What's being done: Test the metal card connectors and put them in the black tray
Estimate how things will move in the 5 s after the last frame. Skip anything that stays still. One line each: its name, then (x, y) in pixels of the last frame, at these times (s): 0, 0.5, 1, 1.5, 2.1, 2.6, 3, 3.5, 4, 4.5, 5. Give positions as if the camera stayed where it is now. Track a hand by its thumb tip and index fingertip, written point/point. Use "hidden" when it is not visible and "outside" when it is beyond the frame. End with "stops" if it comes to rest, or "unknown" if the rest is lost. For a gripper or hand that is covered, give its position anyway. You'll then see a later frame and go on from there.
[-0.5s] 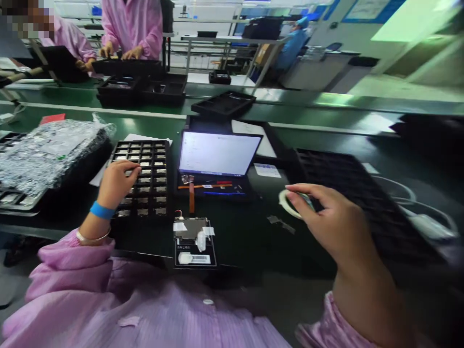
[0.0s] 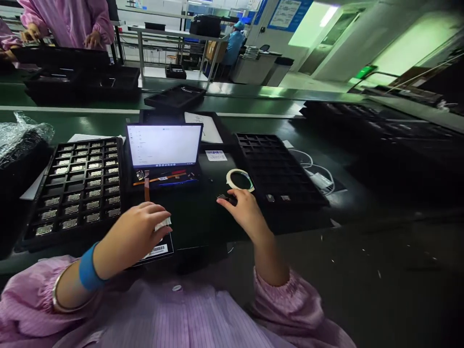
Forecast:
metal card connector: (223, 197) (191, 210) (189, 210) (156, 222) (149, 258) (147, 261) (148, 259) (149, 257) (152, 258) stops
metal card connector: (231, 200) (200, 210) (199, 209) (197, 212) (173, 255) (173, 252) (173, 251) (173, 250) (172, 252) (172, 255) (172, 256)
left hand: (169, 226)/(171, 219) (191, 219)/(191, 214) (191, 214)/(189, 205) (170, 224)/(169, 218) (160, 270)/(159, 250) (159, 276)/(158, 252) (159, 276)/(157, 251) (160, 274)/(159, 250) (161, 274)/(159, 252) (162, 275)/(158, 256) (162, 276)/(159, 256)
right hand: (220, 201)/(226, 195) (198, 214)/(195, 208) (197, 210)/(200, 206) (194, 216)/(194, 215) (181, 251)/(174, 240) (184, 248)/(176, 232) (184, 248)/(177, 230) (185, 247)/(177, 229) (182, 246)/(174, 232) stops

